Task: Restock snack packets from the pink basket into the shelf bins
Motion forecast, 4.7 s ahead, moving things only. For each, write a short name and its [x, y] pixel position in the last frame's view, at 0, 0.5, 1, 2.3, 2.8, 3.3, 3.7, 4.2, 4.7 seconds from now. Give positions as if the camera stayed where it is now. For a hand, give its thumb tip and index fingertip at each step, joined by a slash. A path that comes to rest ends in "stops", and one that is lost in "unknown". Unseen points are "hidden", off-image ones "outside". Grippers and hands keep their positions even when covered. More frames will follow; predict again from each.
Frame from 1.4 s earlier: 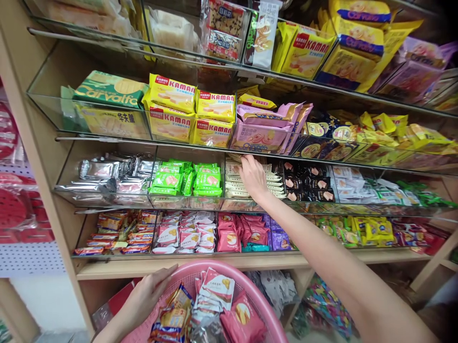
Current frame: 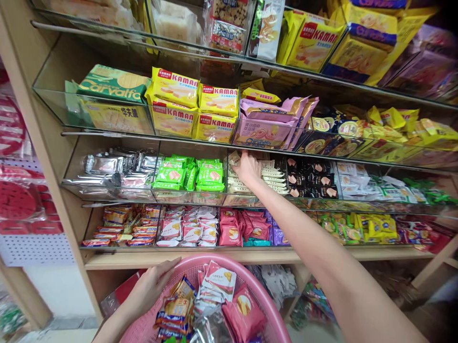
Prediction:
pink plastic basket: [205, 310] [203, 330] outside outside outside outside outside outside outside
bunch of small beige snack packets: [235, 160] [237, 160] [238, 166] outside outside outside outside outside outside
right hand: [235, 165]/[242, 154] [239, 165]/[240, 154] [242, 173]/[238, 158] outside outside outside outside outside outside/[207, 305]

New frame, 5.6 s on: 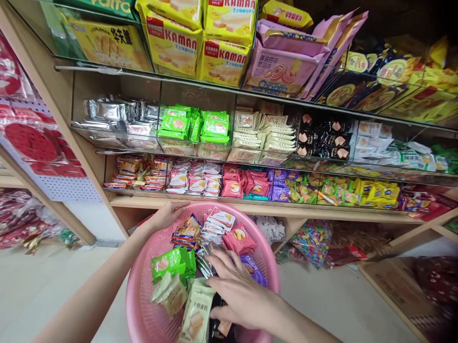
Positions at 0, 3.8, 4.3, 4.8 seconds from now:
right hand: [212, 318]/[212, 292] [312, 117]/[308, 108] [312, 121]/[307, 115] [344, 147]/[346, 133]

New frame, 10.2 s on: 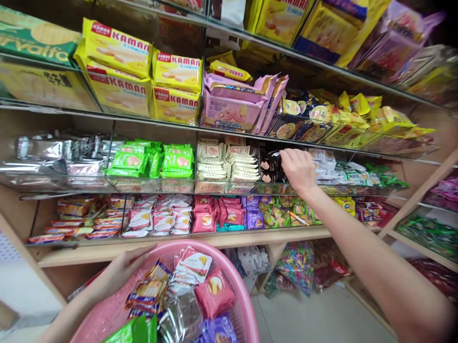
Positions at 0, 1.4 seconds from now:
black dry cake packet: [281, 158] outside
right hand: [284, 160]/[280, 154] outside

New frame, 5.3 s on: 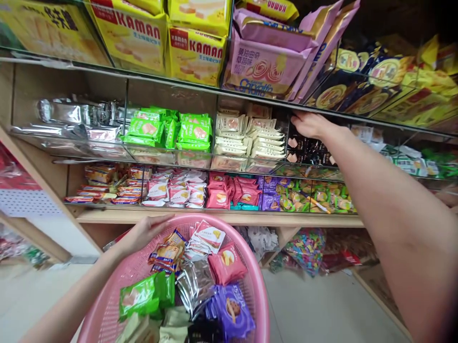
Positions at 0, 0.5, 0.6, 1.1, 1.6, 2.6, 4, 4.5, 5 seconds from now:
pink plastic basket: [177, 293] [178, 290] [179, 286] [189, 253] [189, 251] [194, 251] [190, 254] [187, 261] [172, 320]
black dry cake packet: hidden hidden hidden hidden hidden hidden [341, 117] [345, 134] [247, 270]

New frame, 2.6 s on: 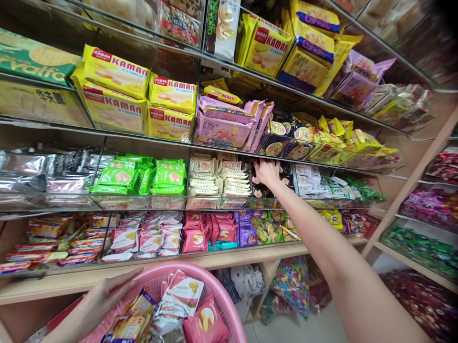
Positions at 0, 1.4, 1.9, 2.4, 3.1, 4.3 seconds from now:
pink plastic basket: [166, 318] [161, 324] [156, 338] outside outside outside
black dry cake packet: hidden [285, 165] [287, 180] [221, 333] outside outside
right hand: [256, 163]/[258, 162] [271, 168]/[264, 170] [302, 175]/[307, 186] [238, 303]/[237, 309] outside outside

